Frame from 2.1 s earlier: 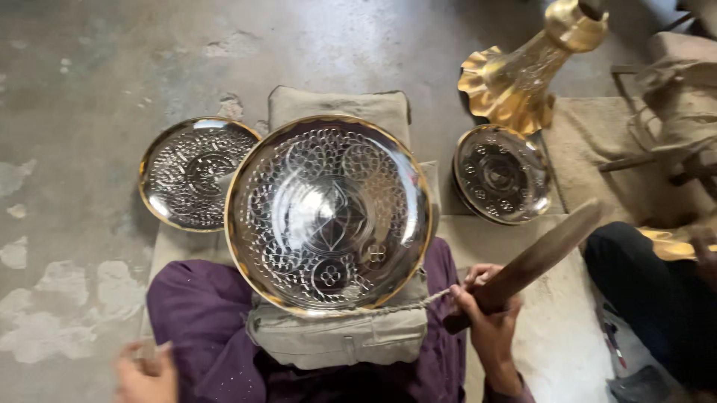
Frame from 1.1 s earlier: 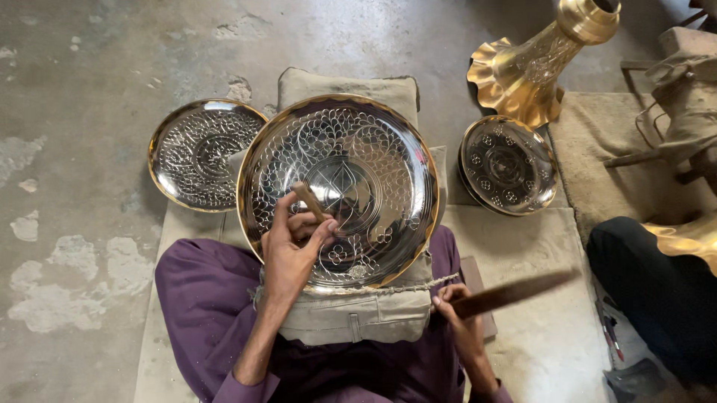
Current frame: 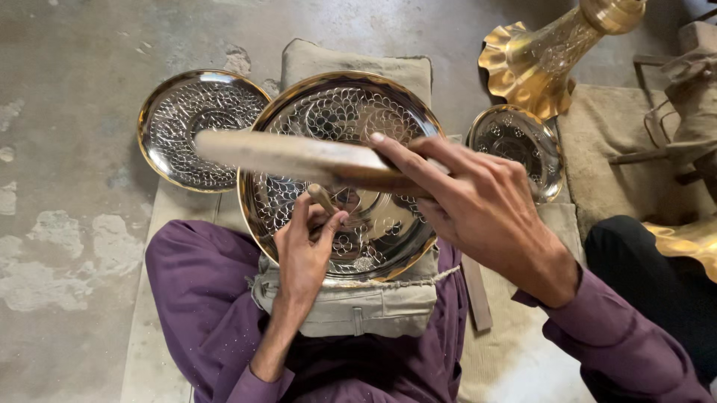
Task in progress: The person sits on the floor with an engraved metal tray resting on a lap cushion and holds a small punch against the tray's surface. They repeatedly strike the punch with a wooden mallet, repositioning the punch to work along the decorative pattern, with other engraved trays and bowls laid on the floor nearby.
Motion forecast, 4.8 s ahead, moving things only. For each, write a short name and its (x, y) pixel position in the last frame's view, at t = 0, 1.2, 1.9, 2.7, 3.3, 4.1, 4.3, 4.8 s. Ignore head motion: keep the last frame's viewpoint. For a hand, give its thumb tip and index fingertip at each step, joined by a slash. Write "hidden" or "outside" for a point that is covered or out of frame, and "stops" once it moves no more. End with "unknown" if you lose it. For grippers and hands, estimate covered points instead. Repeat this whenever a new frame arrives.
long wooden mallet stick: (336, 163) (432, 198) (443, 247) (441, 213) (450, 155) (402, 178) (399, 154) (438, 207)
small metal punch: (324, 201) (376, 202) (393, 236) (375, 201) (371, 196) (338, 207) (347, 200) (377, 210)
left hand: (340, 216)/(329, 200) (363, 222)/(373, 190) (370, 238)/(398, 222) (361, 222)/(373, 184) (360, 217)/(370, 186) (350, 218)/(338, 187) (350, 221)/(348, 189) (361, 229)/(376, 194)
right hand: (414, 183)/(382, 142) (480, 238)/(479, 184) (458, 282)/(472, 262) (481, 258)/(475, 210) (486, 215)/(475, 160) (464, 184)/(435, 140) (459, 194)/(438, 141) (484, 248)/(479, 201)

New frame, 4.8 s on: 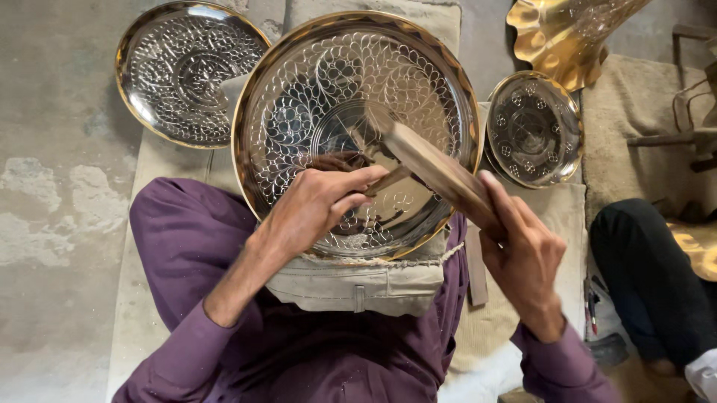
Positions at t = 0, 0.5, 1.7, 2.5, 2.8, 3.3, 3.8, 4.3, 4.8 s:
long wooden mallet stick: (448, 181) (479, 258) (441, 185) (501, 152) (459, 164) (471, 123) (406, 108) (373, 120) (454, 123)
small metal punch: (384, 181) (402, 217) (390, 184) (385, 183) (385, 180) (372, 171) (337, 170) (339, 173) (360, 172)
left hand: (365, 200)/(385, 163) (371, 214)/(407, 204) (369, 202)/(394, 168) (366, 202)/(384, 164) (364, 201)/(383, 162) (359, 191)/(372, 159) (345, 194)/(336, 156) (347, 196)/(339, 162) (355, 198)/(361, 162)
right hand: (491, 227)/(495, 179) (463, 260)/(480, 250) (471, 240)/(488, 192) (478, 221)/(515, 181) (488, 221)/(503, 176) (491, 197)/(495, 139) (472, 166)/(460, 109) (453, 154)/(428, 98) (476, 196)/(481, 137)

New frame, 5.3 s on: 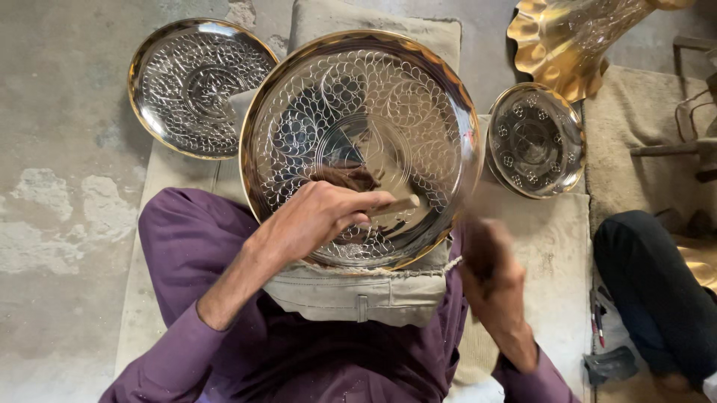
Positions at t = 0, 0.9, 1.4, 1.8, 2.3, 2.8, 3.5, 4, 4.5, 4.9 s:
long wooden mallet stick: (473, 229) (491, 203) (441, 204) (485, 214) (477, 216) (420, 173) (384, 153) (377, 168) (383, 167) (429, 127)
small metal punch: (393, 206) (389, 195) (391, 199) (391, 197) (387, 192) (363, 178) (328, 185) (315, 204) (322, 204) (357, 187)
left hand: (370, 224)/(395, 198) (364, 218)/(390, 186) (367, 217)/(393, 188) (363, 215)/(389, 185) (359, 212)/(382, 179) (352, 201)/(357, 169) (341, 202)/(334, 171) (338, 208)/(320, 189) (344, 211)/(328, 187) (351, 212)/(353, 177)
right hand: (468, 252)/(489, 221) (456, 270)/(476, 252) (460, 259)/(480, 235) (457, 254)/(478, 237) (459, 243)/(476, 221) (467, 217)/(486, 181) (456, 169)/(432, 118) (435, 169)/(392, 122) (447, 174)/(408, 125) (469, 210)/(468, 151)

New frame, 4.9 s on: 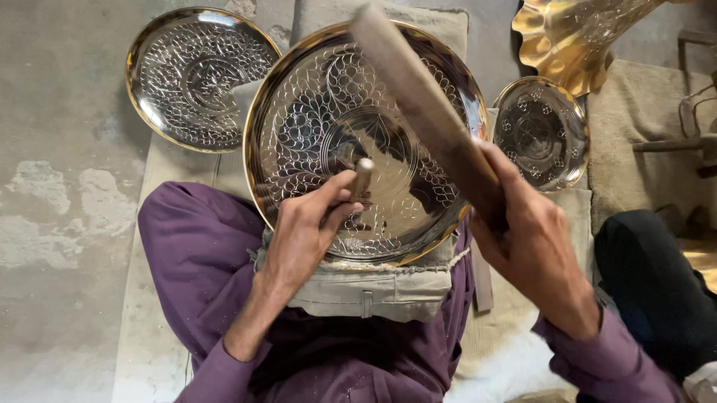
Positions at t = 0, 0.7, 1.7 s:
long wooden mallet stick: (435, 121) (473, 292) (493, 219)
small metal punch: (360, 181) (400, 216) (383, 187)
left hand: (354, 207)/(357, 171) (368, 226)/(397, 205) (362, 213)/(382, 173)
right hand: (473, 206)/(474, 146) (442, 315)/(469, 292) (481, 284)/(509, 247)

